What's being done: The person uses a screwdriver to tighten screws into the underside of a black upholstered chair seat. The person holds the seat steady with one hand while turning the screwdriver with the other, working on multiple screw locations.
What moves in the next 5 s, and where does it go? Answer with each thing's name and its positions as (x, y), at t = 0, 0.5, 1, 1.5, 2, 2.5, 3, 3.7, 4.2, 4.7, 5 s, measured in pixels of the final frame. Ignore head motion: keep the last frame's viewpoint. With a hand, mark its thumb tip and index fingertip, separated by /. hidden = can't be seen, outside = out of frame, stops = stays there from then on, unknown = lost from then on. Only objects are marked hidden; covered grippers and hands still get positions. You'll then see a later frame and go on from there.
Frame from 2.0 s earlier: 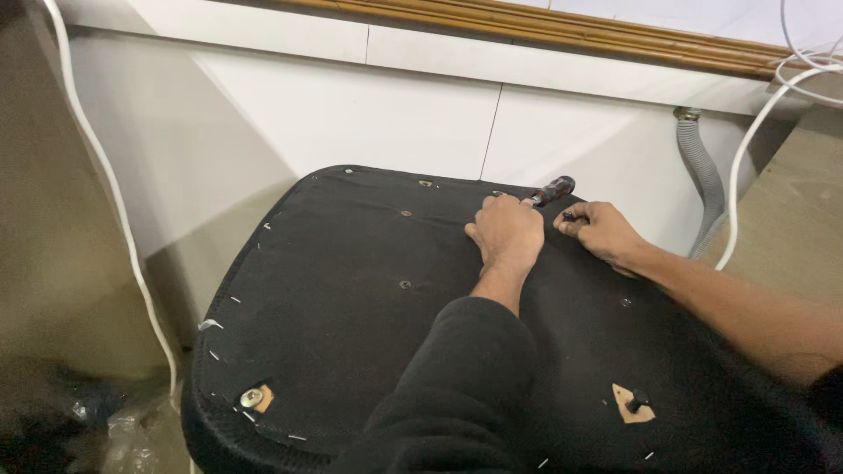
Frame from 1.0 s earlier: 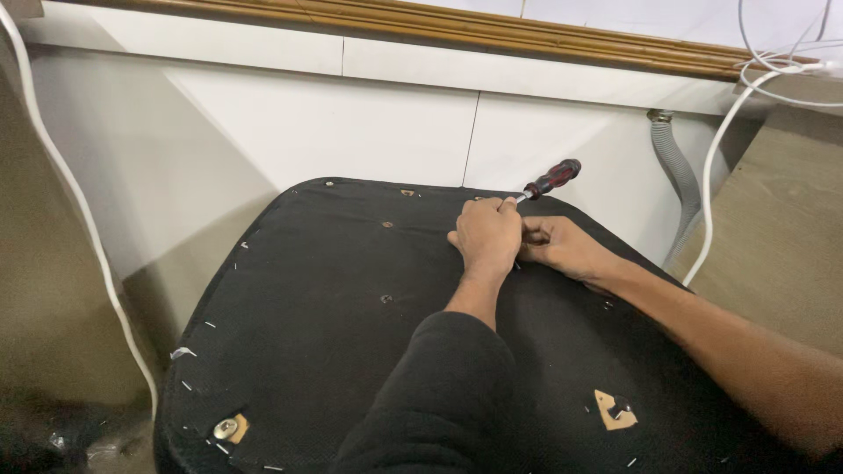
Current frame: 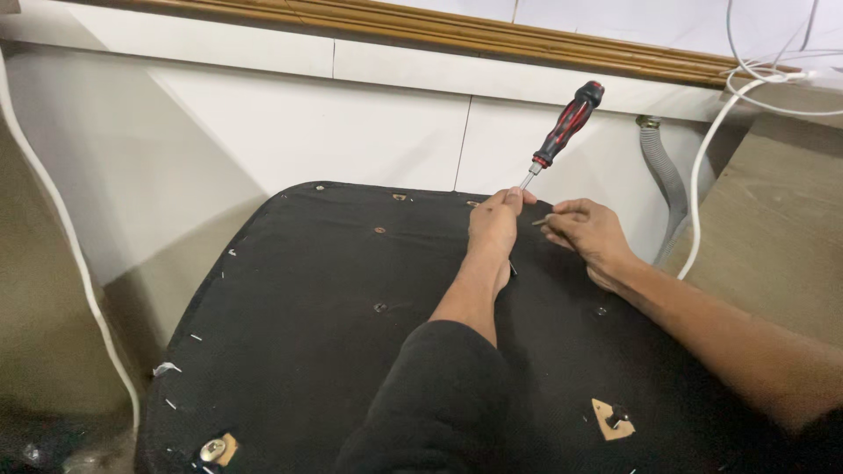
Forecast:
red and black screwdriver: (541, 159) (528, 168) (533, 184) (524, 182) (518, 181) (513, 179) (514, 181) (520, 179) (518, 176) (505, 168) (508, 163)
left hand: (514, 193)/(532, 204) (519, 207)/(527, 206) (527, 202)/(519, 207) (519, 199)/(518, 210) (514, 197)/(515, 208) (510, 196)/(515, 212) (512, 195)/(514, 210) (516, 196)/(521, 211) (515, 192)/(521, 207) (503, 183)/(507, 201) (504, 179)/(511, 197)
right hand: (549, 219)/(549, 214) (548, 229)/(549, 222) (542, 233)/(542, 225) (536, 233)/(546, 237) (536, 236)/(545, 239) (535, 234)/(536, 235) (536, 237)/(537, 239) (543, 235)/(543, 236) (540, 232)/(548, 239) (525, 223)/(530, 223) (526, 223)/(531, 222)

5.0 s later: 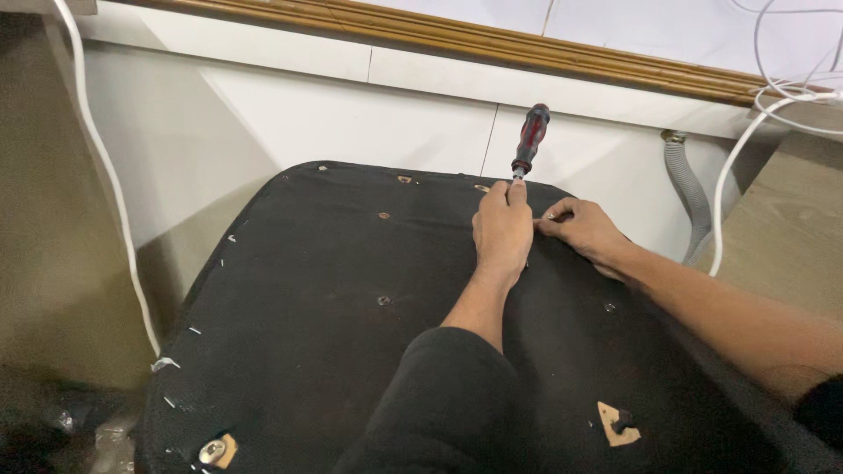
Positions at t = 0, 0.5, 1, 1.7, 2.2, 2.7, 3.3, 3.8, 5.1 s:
red and black screwdriver: (522, 166) (521, 165) (523, 167) (522, 168) (521, 169) (522, 170) (514, 177) (517, 176) (617, 173)
left hand: (517, 181)/(523, 201) (517, 181)/(524, 198) (519, 181)/(524, 204) (517, 182)/(524, 202) (518, 183)/(524, 203) (518, 185)/(524, 206) (506, 189)/(513, 209) (506, 190)/(515, 210) (573, 213)/(562, 217)
right hand: (538, 227)/(544, 226) (540, 224)/(539, 224) (541, 223)/(545, 227) (538, 226)/(551, 233) (541, 216)/(542, 220) (542, 219)/(545, 224) (555, 218)/(548, 220) (543, 228)/(542, 227) (601, 184)/(595, 189)

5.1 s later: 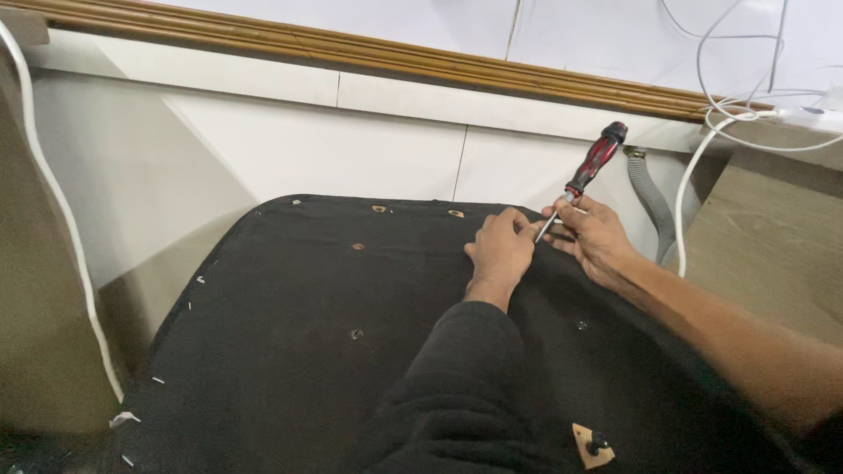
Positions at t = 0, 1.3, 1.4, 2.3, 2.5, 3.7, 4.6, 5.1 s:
red and black screwdriver: (574, 190) (551, 174) (547, 172) (544, 174) (549, 175) (542, 176) stops
right hand: (560, 200)/(556, 204) (532, 200)/(528, 202) (534, 199)/(525, 203) (534, 202)/(527, 205) (532, 203)/(533, 208) (525, 202)/(531, 207) (524, 203)/(526, 207) (527, 198)/(523, 201)

